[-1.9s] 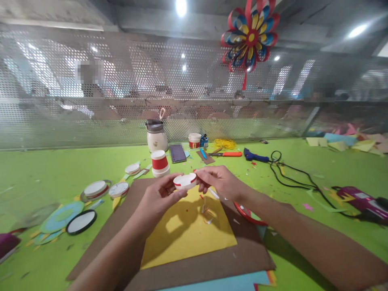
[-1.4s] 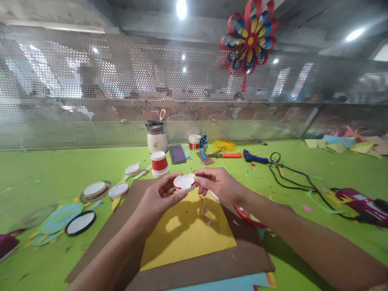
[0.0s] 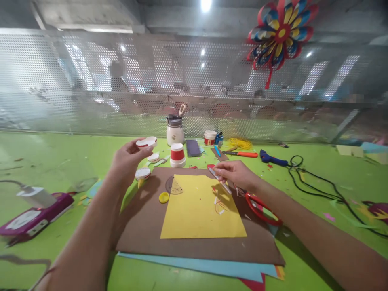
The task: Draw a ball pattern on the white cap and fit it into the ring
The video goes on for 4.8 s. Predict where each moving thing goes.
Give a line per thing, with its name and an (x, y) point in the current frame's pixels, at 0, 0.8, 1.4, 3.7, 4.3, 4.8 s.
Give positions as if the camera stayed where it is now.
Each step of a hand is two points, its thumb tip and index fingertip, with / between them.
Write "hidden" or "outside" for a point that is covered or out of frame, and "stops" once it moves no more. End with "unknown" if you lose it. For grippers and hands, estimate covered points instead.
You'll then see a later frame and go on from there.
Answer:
white paper cup base with red band: (146, 143) (164, 155) (223, 253) (212, 203) (207, 181) (207, 184)
white paper cup ring with red trim: hidden hidden hidden hidden (231, 173) (220, 181)
left hand: (158, 147)/(150, 143) (173, 158)/(162, 148) outside/(231, 245) (210, 233)/(215, 197) (210, 189)/(211, 173) (213, 193)/(215, 177)
right hand: (213, 172)/(211, 173) (225, 164)/(224, 165) (217, 162)/(216, 165) unknown

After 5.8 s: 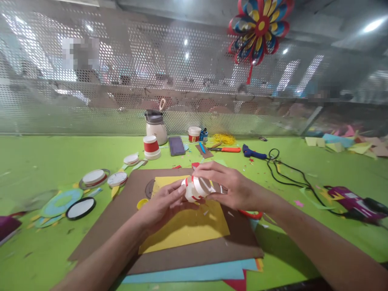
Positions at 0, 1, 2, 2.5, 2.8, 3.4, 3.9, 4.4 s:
left hand: (188, 187)/(200, 189) (191, 189)/(202, 188) (194, 201)/(193, 175) (191, 197)/(192, 171) (188, 201)/(188, 174) (189, 205)/(189, 179) (191, 196)/(190, 175) (194, 188)/(194, 176)
right hand: (204, 194)/(189, 180) (202, 200)/(187, 184) (202, 197)/(195, 175) (204, 197)/(196, 185) (205, 197)/(197, 191) (207, 203)/(195, 197) (201, 198)/(194, 180) (195, 195)/(192, 176)

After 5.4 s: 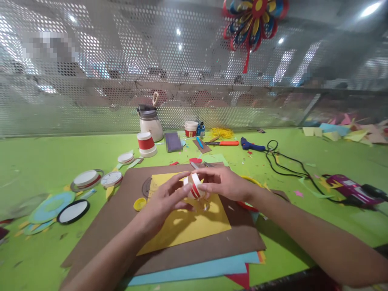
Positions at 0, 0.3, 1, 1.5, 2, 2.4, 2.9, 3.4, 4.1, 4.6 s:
left hand: (195, 184)/(198, 174) (200, 193)/(196, 171) (200, 192)/(196, 173) (197, 188)/(198, 171) (197, 186)/(199, 172) (197, 185)/(200, 171) (197, 186)/(199, 174) (196, 186)/(195, 172) (193, 198)/(190, 173) (199, 200)/(198, 172)
right hand: (196, 190)/(186, 178) (197, 187)/(188, 174) (197, 187)/(188, 176) (193, 185)/(188, 174) (194, 187)/(188, 176) (194, 187)/(189, 174) (193, 189)/(187, 177) (194, 191)/(186, 174) (201, 203)/(190, 164) (203, 199)/(193, 175)

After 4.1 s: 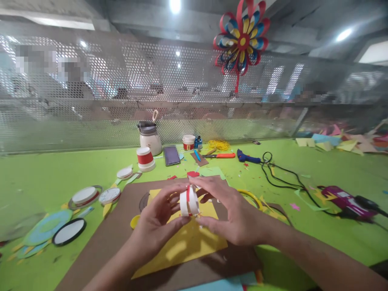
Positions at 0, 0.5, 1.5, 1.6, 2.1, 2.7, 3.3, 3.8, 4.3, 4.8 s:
left hand: (190, 216)/(186, 191) (195, 217)/(194, 189) (195, 219)/(194, 190) (195, 218)/(194, 189) (194, 217)/(194, 189) (193, 220)/(190, 192) (192, 208)/(192, 189) (191, 212)/(188, 194) (190, 212)/(186, 192) (197, 218)/(196, 192)
right hand: (197, 221)/(186, 181) (199, 216)/(190, 191) (197, 215)/(190, 193) (196, 215)/(190, 193) (195, 215)/(189, 193) (192, 224)/(187, 187) (196, 218)/(186, 184) (194, 216)/(186, 189) (195, 220)/(188, 184) (196, 209)/(189, 192)

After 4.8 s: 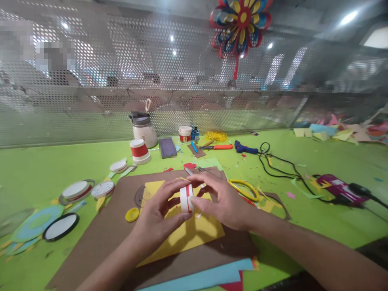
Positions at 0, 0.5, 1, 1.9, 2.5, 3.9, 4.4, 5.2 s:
white paper cup base with red band: (184, 200) (175, 194) (179, 196) (181, 200) (178, 199) (187, 198) (188, 200) (187, 202)
white paper cup ring with red trim: (190, 198) (181, 190) (181, 190) (183, 193) (180, 193) (193, 195) (193, 198) (192, 200)
left hand: (193, 210)/(192, 184) (185, 202)/(177, 182) (176, 194)/(182, 179) (178, 191)/(187, 172) (180, 195)/(188, 177) (195, 205)/(192, 182) (194, 210)/(195, 184) (194, 206)/(195, 185)
right hand: (191, 201)/(184, 184) (188, 197)/(184, 181) (185, 205)/(181, 179) (183, 209)/(177, 190) (190, 199)/(184, 199) (192, 203)/(199, 201) (188, 211)/(200, 207) (188, 200)/(194, 204)

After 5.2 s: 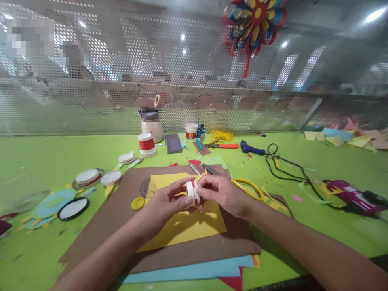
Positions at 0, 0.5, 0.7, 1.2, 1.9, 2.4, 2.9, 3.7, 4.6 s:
white paper cup base with red band: (190, 194) (186, 186) (177, 181) (165, 172) (160, 176) (158, 169) (160, 169) (160, 172) (165, 175)
white paper cup ring with red trim: (196, 192) (192, 185) (183, 178) (171, 169) (165, 173) (161, 164) (163, 165) (164, 167) (166, 171)
large scissors with red and yellow handles: (232, 184) (232, 184) (232, 184) (232, 184) (229, 186) (232, 183) (237, 174) (213, 198) (228, 182)
left hand: (197, 198)/(199, 179) (189, 188)/(193, 175) (180, 180)/(184, 170) (164, 172)/(171, 160) (161, 185)/(164, 158) (157, 169)/(159, 156) (162, 170)/(160, 158) (165, 173)/(161, 159) (174, 183)/(160, 160)
right hand: (192, 192)/(198, 196) (192, 186)/(197, 190) (196, 183)/(199, 187) (227, 185)/(225, 185) (243, 200)/(227, 181) (238, 186)/(233, 183) (234, 184)/(228, 173) (230, 217)/(219, 216) (233, 185)/(230, 178)

